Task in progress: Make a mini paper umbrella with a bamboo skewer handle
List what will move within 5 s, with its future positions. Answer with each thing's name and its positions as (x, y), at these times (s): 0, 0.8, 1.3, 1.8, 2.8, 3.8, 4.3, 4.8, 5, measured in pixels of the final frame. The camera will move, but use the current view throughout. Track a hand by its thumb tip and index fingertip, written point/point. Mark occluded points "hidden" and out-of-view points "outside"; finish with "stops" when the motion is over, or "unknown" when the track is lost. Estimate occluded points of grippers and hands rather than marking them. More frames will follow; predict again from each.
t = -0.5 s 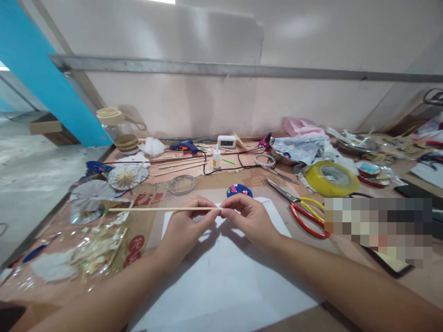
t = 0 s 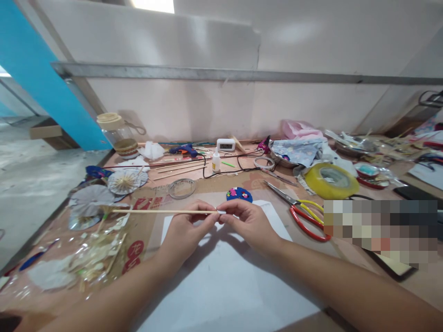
bamboo skewer with white paper-wrapped tip: (168, 212) (167, 214) (164, 208) (177, 220) (177, 222) (180, 221) stops
left hand: (218, 213)/(218, 217) (217, 211)/(216, 216) (215, 229)/(220, 229) (209, 220)/(216, 214) (212, 220)/(216, 217) stops
right hand: (219, 217)/(217, 212) (220, 214)/(224, 212) (222, 210)/(225, 209) (221, 215)/(222, 213) (223, 218)/(216, 218) (225, 215)/(228, 207) (223, 219)/(223, 210) (225, 218)/(220, 208) (224, 215)/(217, 216)

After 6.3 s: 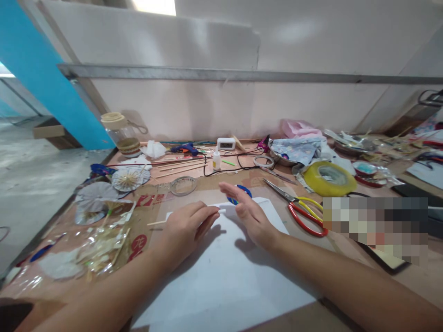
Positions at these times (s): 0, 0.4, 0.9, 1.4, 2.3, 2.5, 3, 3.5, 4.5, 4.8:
right hand: (234, 207)/(222, 186) (231, 204)/(223, 201) (222, 212)/(217, 212) (223, 212)/(226, 214) (226, 216)/(225, 208) (226, 211)/(223, 207) (225, 210)/(220, 213) (237, 206)/(223, 186) (235, 195)/(238, 197) (227, 199)/(230, 211)

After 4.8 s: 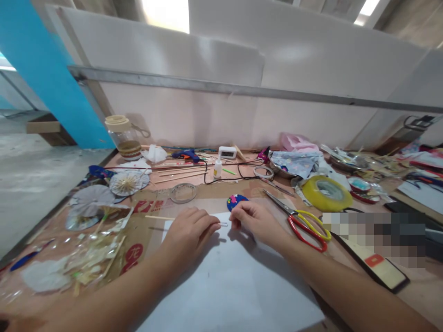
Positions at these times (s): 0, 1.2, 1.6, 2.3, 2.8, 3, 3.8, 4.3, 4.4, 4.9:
bamboo skewer with white paper-wrapped tip: (186, 220) (187, 229) (179, 226) (179, 227) (181, 227) (181, 228) (184, 230) stops
small white glue bottle: (217, 169) (217, 169) (217, 169) (216, 168) (243, 189) (246, 201) (245, 205) stops
right hand: (229, 210)/(232, 222) (228, 231)/(226, 232) (251, 200)/(256, 205) (210, 158)/(210, 150) (245, 183)/(242, 184) (244, 185)/(243, 195) (238, 195)/(237, 206) stops

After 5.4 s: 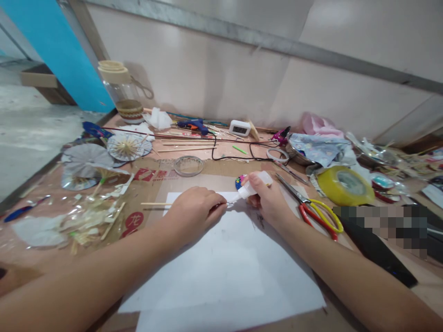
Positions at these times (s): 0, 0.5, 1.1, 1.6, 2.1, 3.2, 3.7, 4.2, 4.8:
right hand: (249, 173)/(245, 187) (249, 173)/(245, 187) (249, 173)/(247, 188) (248, 173)/(246, 186) (240, 184)/(243, 192) (245, 178)/(246, 188) stops

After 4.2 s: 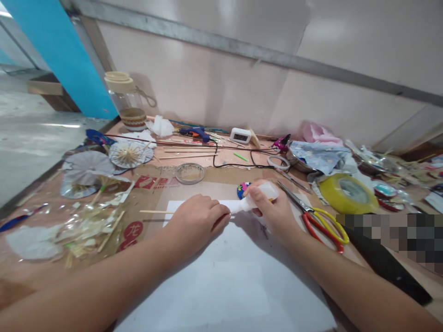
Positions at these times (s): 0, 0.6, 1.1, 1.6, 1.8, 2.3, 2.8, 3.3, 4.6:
small white glue bottle: (256, 197) (258, 199) (261, 199) (260, 200) (261, 198) (282, 160) (245, 145) (225, 150) (233, 151)
right hand: (250, 186)/(249, 195) (250, 188)/(251, 195) (250, 190)/(251, 198) (247, 190)/(250, 198) (248, 187)/(251, 197) (292, 158)/(271, 149) (233, 149)/(237, 144) (226, 146)/(229, 139) (236, 221)/(237, 215)

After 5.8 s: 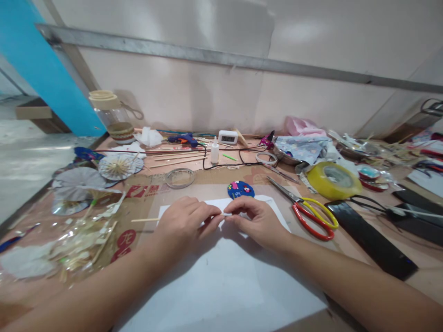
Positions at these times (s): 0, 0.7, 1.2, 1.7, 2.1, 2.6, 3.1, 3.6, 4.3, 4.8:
left hand: (222, 217)/(217, 220) (220, 216)/(216, 217) (216, 212)/(214, 211) (217, 212)/(215, 214) (217, 213)/(215, 213) (217, 219)/(220, 216) (217, 214)/(218, 214) (216, 216)/(220, 213) (217, 216)/(219, 214) (216, 220)/(220, 217)
right hand: (226, 217)/(225, 216) (229, 217)/(219, 214) (235, 208)/(236, 204) (235, 202)/(229, 208) (236, 200)/(234, 213) (226, 214)/(228, 221) (228, 216)/(225, 219) (227, 213)/(227, 221) (228, 218)/(225, 221) (226, 215)/(229, 222)

